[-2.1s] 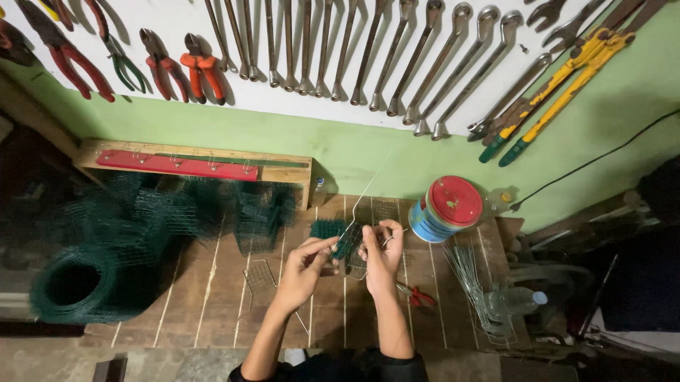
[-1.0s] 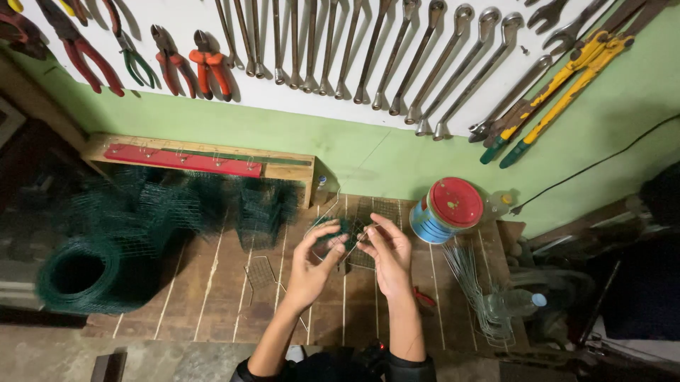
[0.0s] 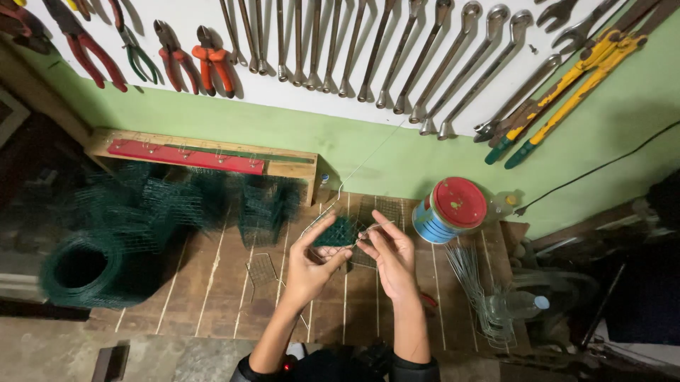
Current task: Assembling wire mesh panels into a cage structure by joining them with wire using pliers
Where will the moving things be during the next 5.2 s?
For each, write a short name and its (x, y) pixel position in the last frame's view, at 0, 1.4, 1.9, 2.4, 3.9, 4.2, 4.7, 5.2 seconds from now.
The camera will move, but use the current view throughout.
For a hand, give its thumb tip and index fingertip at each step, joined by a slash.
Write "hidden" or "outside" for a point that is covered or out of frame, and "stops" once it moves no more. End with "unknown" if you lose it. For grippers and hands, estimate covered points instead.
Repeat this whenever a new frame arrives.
wire mesh panel with bent wire frame: (337, 232) (341, 239) (344, 236) (348, 240) (350, 239) (365, 236) (383, 244) (381, 243)
red-handled pliers: (428, 301) (428, 301) (428, 301) (428, 301) (428, 301) (421, 297) (416, 294) (414, 293)
left hand: (347, 253)/(333, 217) (350, 260)/(338, 221) (346, 266)/(343, 224) (346, 270)/(346, 228) (358, 267)/(353, 228) (373, 262)/(368, 223) (397, 267)/(385, 230) (390, 266)/(376, 231)
right hand: (374, 235)/(374, 213) (379, 243)/(382, 230) (379, 255)/(374, 242) (375, 259)/(375, 248) (387, 249)/(399, 236) (400, 245)/(413, 238) (419, 247)/(430, 239) (403, 300)/(407, 286)

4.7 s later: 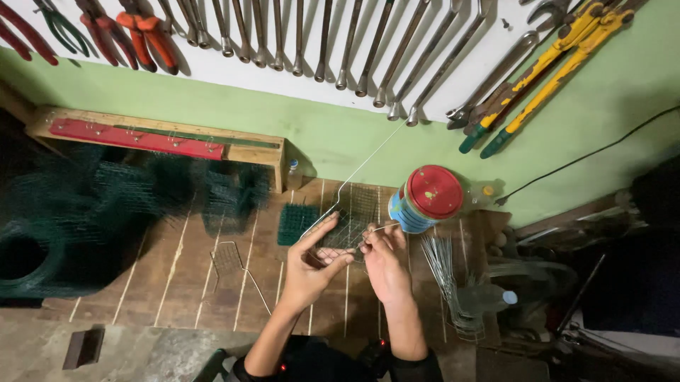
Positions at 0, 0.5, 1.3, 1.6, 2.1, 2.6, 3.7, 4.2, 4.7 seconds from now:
wire mesh panel with bent wire frame: (335, 233) (333, 232) (332, 229) (332, 232) (334, 235) (335, 236) (337, 237) (337, 240) (345, 246)
red-handled pliers: (370, 282) (380, 279) (392, 261) (384, 256) (383, 256) (383, 256) (384, 258) (390, 266) (394, 265)
left hand: (347, 258)/(336, 218) (341, 256)/(328, 219) (342, 253)/(330, 220) (341, 255)/(331, 225) (342, 257)/(333, 230) (343, 259)/(332, 231) (343, 270)/(332, 222) (341, 273)/(331, 224) (339, 280)/(341, 234)
right hand: (374, 237)/(386, 228) (374, 285)/(380, 271) (392, 256)/(383, 245) (374, 247)/(369, 245) (372, 248)/(369, 246) (373, 247)/(371, 246) (374, 248)/(372, 234) (370, 253)/(371, 243) (373, 265)/(370, 245)

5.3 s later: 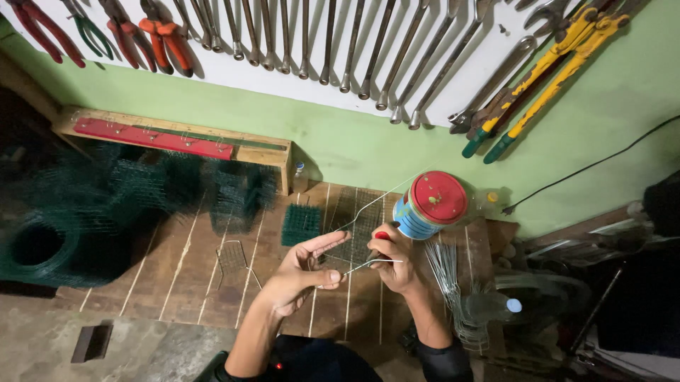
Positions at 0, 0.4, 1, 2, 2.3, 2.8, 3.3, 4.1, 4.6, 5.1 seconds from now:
wire mesh panel with bent wire frame: (345, 245) (337, 243) (301, 238) (272, 239) (276, 233) (275, 231) (277, 233) (291, 222) (312, 220) (338, 230)
red-handled pliers: (380, 244) (375, 239) (342, 246) (321, 247) (326, 246) (319, 245) (321, 248) (363, 251) (369, 278) (369, 278)
left hand: (336, 277)/(343, 235) (329, 275)/(337, 234) (296, 255)/(293, 236) (276, 256)/(269, 229) (279, 260)/(273, 216) (279, 263)/(277, 216) (279, 266)/(282, 218) (296, 245)/(281, 197) (318, 240)/(290, 194) (351, 254)/(323, 208)
right hand: (369, 264)/(368, 241) (362, 262)/(362, 240) (341, 251)/(330, 246) (317, 252)/(310, 251) (321, 249)/(319, 246) (313, 250)/(316, 236) (314, 253)/(317, 237) (355, 260)/(366, 239) (375, 285)/(376, 272) (366, 241)/(364, 222)

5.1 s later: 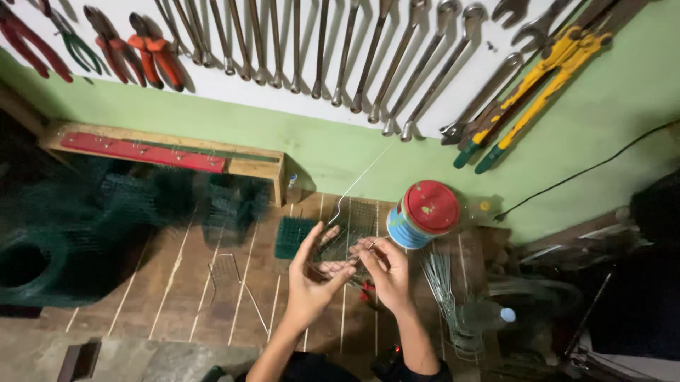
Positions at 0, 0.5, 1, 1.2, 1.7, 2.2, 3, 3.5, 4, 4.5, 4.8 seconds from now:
wire mesh panel with bent wire frame: (335, 244) (351, 237) (353, 232) (352, 234) (326, 220) (312, 221) (311, 216) (304, 218) (300, 219) (303, 223) (304, 229)
left hand: (348, 268)/(320, 222) (340, 258)/(337, 241) (345, 252)/(343, 240) (344, 253)/(342, 242) (312, 243)/(310, 232) (295, 243)/(298, 240) (297, 242)/(298, 244) (292, 242)/(292, 235) (287, 243)/(288, 233) (288, 248)/(291, 240) (290, 254)/(290, 246)
right hand: (363, 254)/(360, 235) (378, 228)/(373, 208) (383, 233)/(384, 214) (382, 235)/(385, 214) (346, 245)/(360, 208) (336, 238)/(346, 214) (314, 248)/(319, 240) (314, 247)/(317, 241) (309, 247)/(318, 247) (315, 253)/(337, 239) (317, 257)/(339, 248)

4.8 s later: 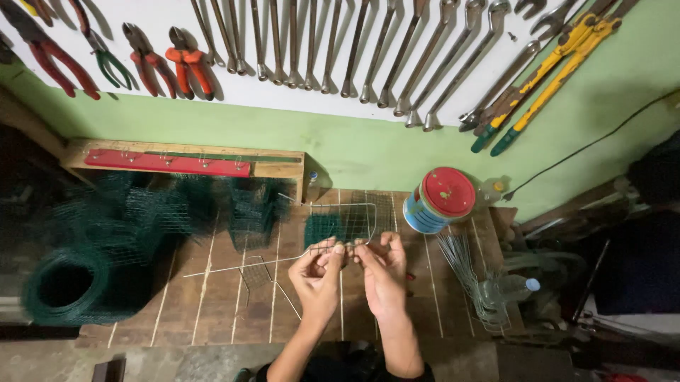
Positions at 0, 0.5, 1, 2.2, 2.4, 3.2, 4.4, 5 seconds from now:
wire mesh panel with bent wire frame: (346, 225) (341, 223) (343, 221) (366, 217) (368, 218) (376, 223) stops
red-handled pliers: (410, 277) (410, 277) (410, 277) (385, 283) (394, 279) (403, 246) stops
left hand: (337, 250)/(336, 242) (333, 249)/(333, 241) (346, 249)/(338, 238) (374, 237)/(363, 227) (378, 239)/(365, 229) (390, 243)/(375, 238) (385, 246)/(368, 227) (381, 243)/(367, 230)
right hand: (362, 250)/(381, 240) (358, 251)/(379, 251) (363, 248)/(383, 248) (381, 289)/(385, 276) (383, 282)/(389, 283) (406, 252)/(407, 240) (397, 242)/(397, 237) (395, 244)/(397, 229)

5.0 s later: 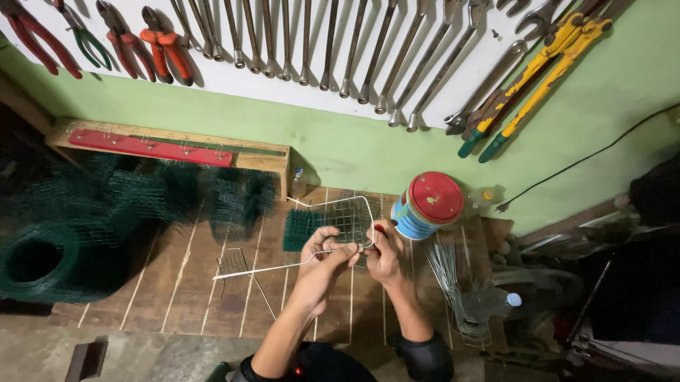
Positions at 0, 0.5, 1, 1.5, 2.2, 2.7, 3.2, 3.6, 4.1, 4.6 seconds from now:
wire mesh panel with bent wire frame: (345, 223) (335, 228) (322, 233) (307, 239) (300, 240) (298, 227) (298, 239) (296, 228) (298, 248) (297, 230)
red-handled pliers: (370, 247) (354, 273) (340, 272) (328, 273) (320, 272) (313, 270) stops
left hand: (349, 248)/(338, 233) (343, 244)/(326, 243) (329, 245)/(315, 243) (317, 244)/(300, 246) (308, 243)/(289, 245) stops
right hand: (363, 250)/(369, 234) (367, 253)/(346, 278) (351, 249)/(332, 279) (338, 248)/(319, 276) (330, 248)/(309, 274) (322, 251)/(309, 268) (326, 252)/(313, 262) (321, 250)/(307, 260) (324, 252)/(307, 255) (321, 251)/(309, 262)

